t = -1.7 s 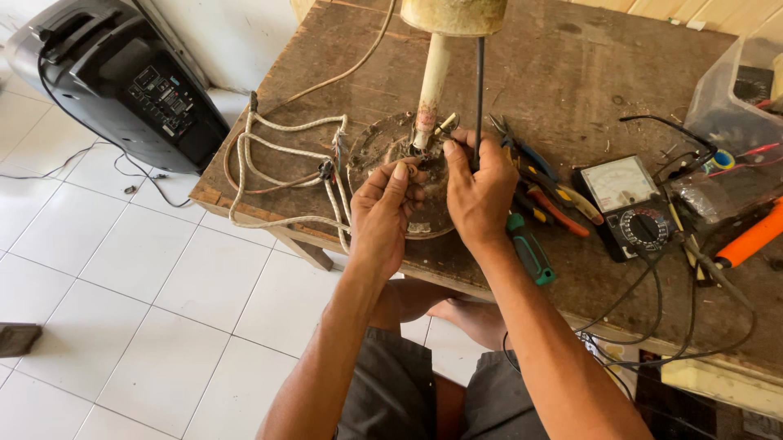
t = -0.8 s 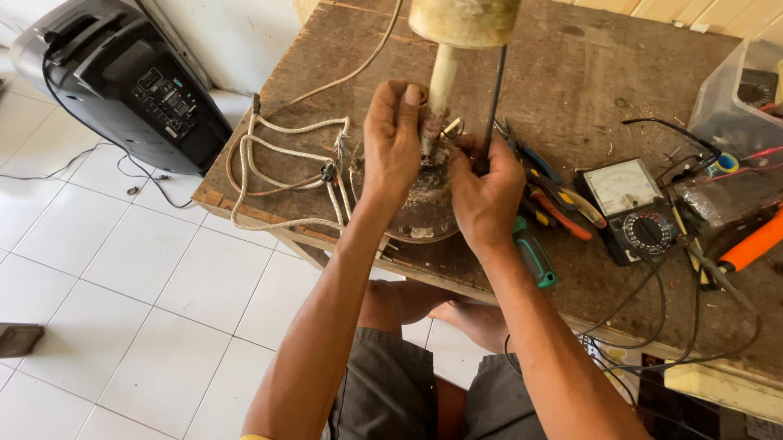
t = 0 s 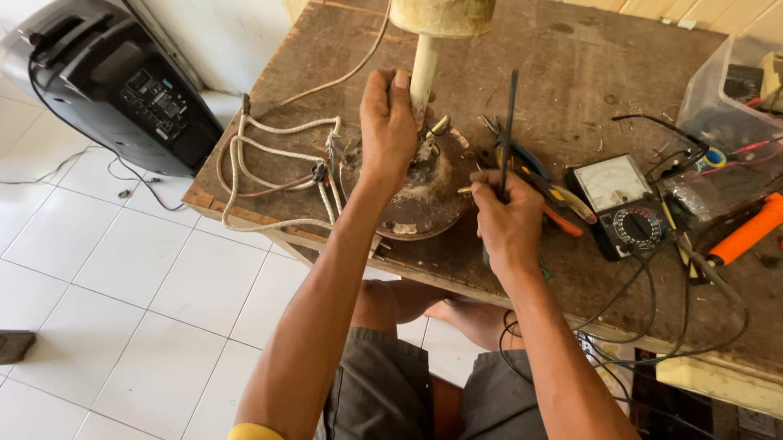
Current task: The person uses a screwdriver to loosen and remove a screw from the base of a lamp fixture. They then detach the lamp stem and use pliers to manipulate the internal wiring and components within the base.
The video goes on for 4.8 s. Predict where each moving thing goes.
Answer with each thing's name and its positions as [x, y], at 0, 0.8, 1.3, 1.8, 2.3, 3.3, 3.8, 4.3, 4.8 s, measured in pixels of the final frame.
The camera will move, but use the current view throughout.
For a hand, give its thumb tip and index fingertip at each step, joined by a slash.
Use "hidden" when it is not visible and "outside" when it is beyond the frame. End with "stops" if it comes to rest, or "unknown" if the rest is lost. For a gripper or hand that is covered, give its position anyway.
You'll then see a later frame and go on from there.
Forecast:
long black-handled screwdriver: [505, 165] [539, 200] [543, 222] [536, 221] [540, 231] [558, 231] [550, 236] [557, 237] [550, 240]
cream lamp stem with two cup covers: [437, 27] [439, 9] stops
small metal bolt: [465, 189] [473, 210] [476, 217] [473, 222] [480, 228] [491, 236] [496, 237] stops
left hand: [403, 75]/[410, 84] [446, 196]/[457, 186] [460, 213]/[463, 196] [458, 207]/[470, 202] [462, 211]/[476, 206] [480, 234]/[483, 217] [491, 240]/[492, 231] [490, 235]/[496, 227] [490, 244]/[491, 234]
right hand: [476, 184]/[473, 181] [485, 230]/[488, 220] [488, 234]/[491, 223] [483, 239]/[487, 227] [492, 241]/[490, 230] [507, 241]/[505, 231] [516, 233]/[507, 241] [515, 239]/[509, 236] [518, 234]/[507, 243]

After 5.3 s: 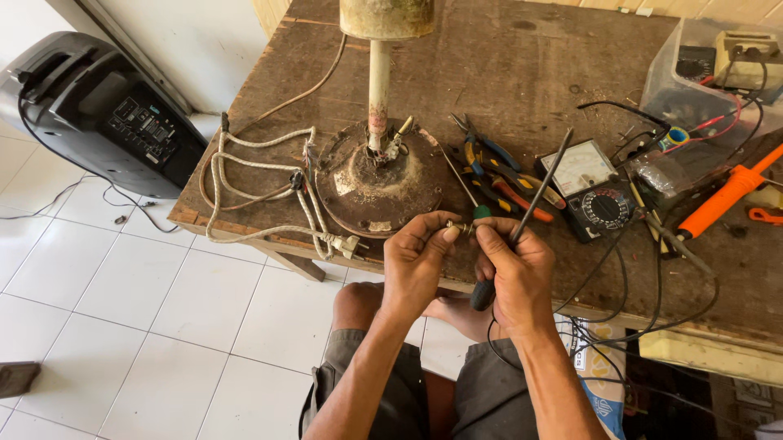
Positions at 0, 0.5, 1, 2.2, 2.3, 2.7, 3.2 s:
long black-handled screwdriver: [525, 220] [523, 219] [524, 223] [532, 234] [527, 238] [529, 223] hidden
small metal bolt: [461, 226] [464, 225] [467, 228] [482, 226] [480, 229] [481, 223] hidden
left hand: [452, 227]/[454, 217] [458, 226]/[457, 214] [459, 227]/[462, 215] [470, 229]/[469, 209] [471, 229]/[470, 209] [473, 217]/[471, 200] [494, 214]/[495, 201]
right hand: [481, 228]/[480, 224] [483, 224]/[480, 226] [488, 223]/[482, 229] [495, 228]/[494, 244] [494, 229]/[493, 247] [508, 224]/[506, 224] [771, 256]/outside

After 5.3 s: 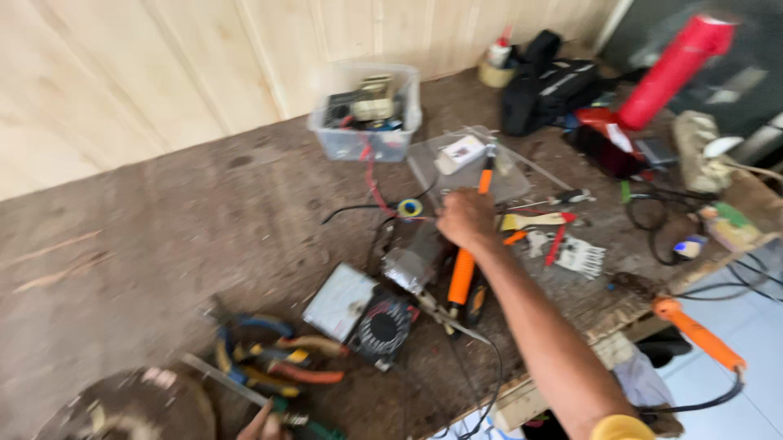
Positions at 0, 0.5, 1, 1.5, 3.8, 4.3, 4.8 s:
left hand: [281, 417]/[274, 393] [265, 425]/[263, 408] [269, 421]/[265, 403] [256, 423]/[258, 405] unknown
right hand: [440, 215]/[452, 215] [364, 239]/[364, 234] [322, 255]/[337, 253] [316, 243]/[309, 242] outside outside outside/[75, 400]

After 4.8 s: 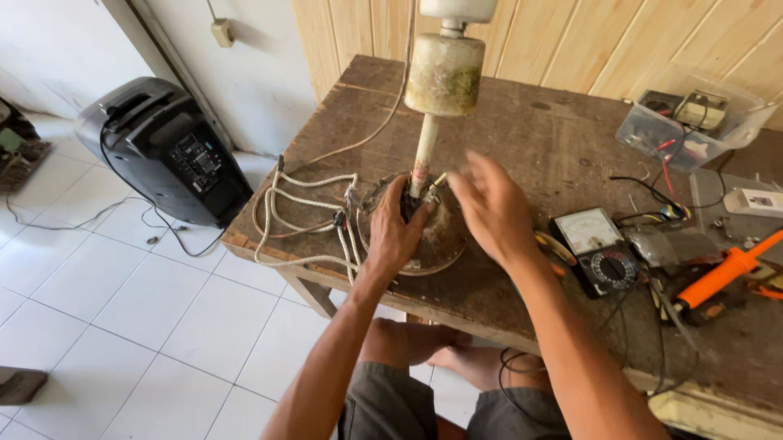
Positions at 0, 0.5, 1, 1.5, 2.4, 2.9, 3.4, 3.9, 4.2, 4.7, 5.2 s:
cream lamp stem with two cup covers: [443, 77] [456, 93] [463, 81] [458, 73] [536, 196] [527, 193] [529, 192] [547, 226] [544, 240] [524, 203] [506, 192]
left hand: [431, 209]/[409, 176] [433, 207]/[414, 179] [432, 207]/[413, 177] [431, 211]/[411, 179] [404, 221]/[401, 194] [411, 221]/[402, 200] [434, 228]/[428, 208] [412, 225]/[415, 217] [409, 226]/[413, 209] [408, 211]/[408, 210] [406, 211]/[399, 209]
right hand: [447, 183]/[471, 161] [414, 148]/[419, 160] [413, 139]/[420, 158] [409, 143]/[412, 165] [483, 197]/[474, 214] [484, 208]/[511, 201] [486, 190]/[490, 198] [476, 226]/[482, 223] [466, 235]/[474, 234] [456, 202]/[459, 209] [531, 266]/[532, 254]

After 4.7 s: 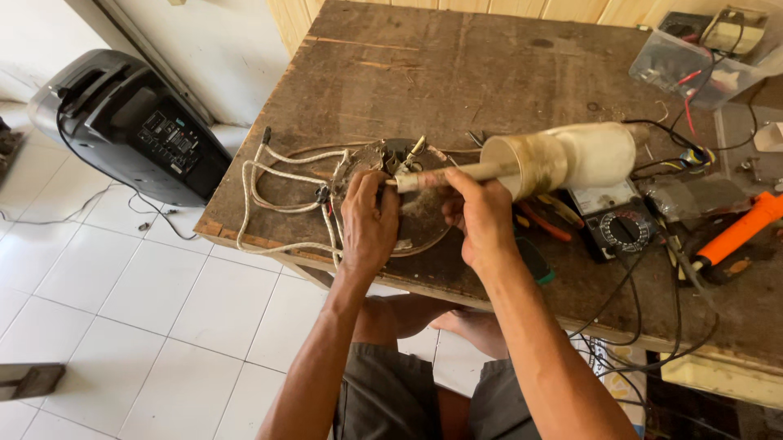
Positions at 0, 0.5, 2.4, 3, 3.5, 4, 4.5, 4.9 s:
cream lamp stem with two cup covers: [524, 165] [502, 155] stops
slim silver utility knife: hidden hidden outside [497, 231] [435, 223] [430, 213] [423, 211] [420, 201]
left hand: [391, 185]/[391, 183] [389, 185]/[382, 183] [346, 247]/[342, 242] [387, 183]/[387, 185] [387, 190]/[389, 191] [389, 192]/[380, 187] stops
right hand: [445, 170]/[450, 177] [533, 237]/[533, 223] outside [479, 230]/[486, 220] [433, 226]/[431, 221] [431, 215]/[426, 210] [429, 211]/[419, 215] [426, 209]/[427, 212]

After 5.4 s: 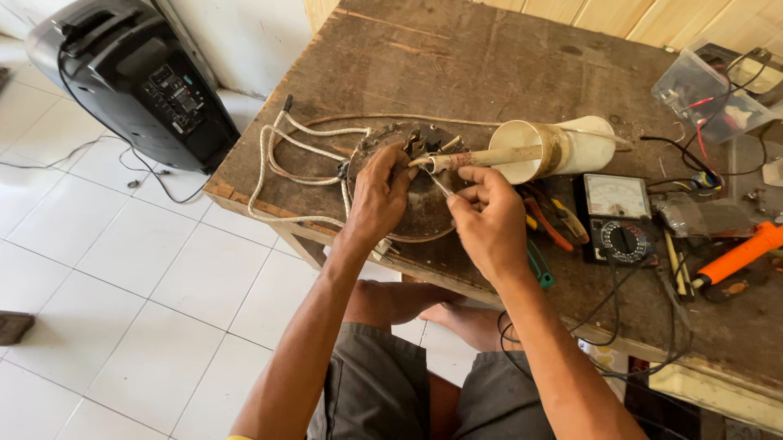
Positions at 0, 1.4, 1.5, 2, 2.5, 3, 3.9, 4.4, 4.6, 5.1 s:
slim silver utility knife: [445, 191] [448, 195] [452, 200] [461, 207] [455, 202] [453, 199] [444, 191] [438, 190] [441, 189] [447, 189]
right hand: [452, 199]/[462, 175] [448, 205]/[452, 193] [450, 204]/[452, 192] [452, 209]/[455, 195] [452, 207]/[448, 198] [458, 207]/[450, 203] [446, 203]/[452, 202] [448, 201]/[445, 217] [444, 200]/[455, 214] [447, 193]/[461, 199]

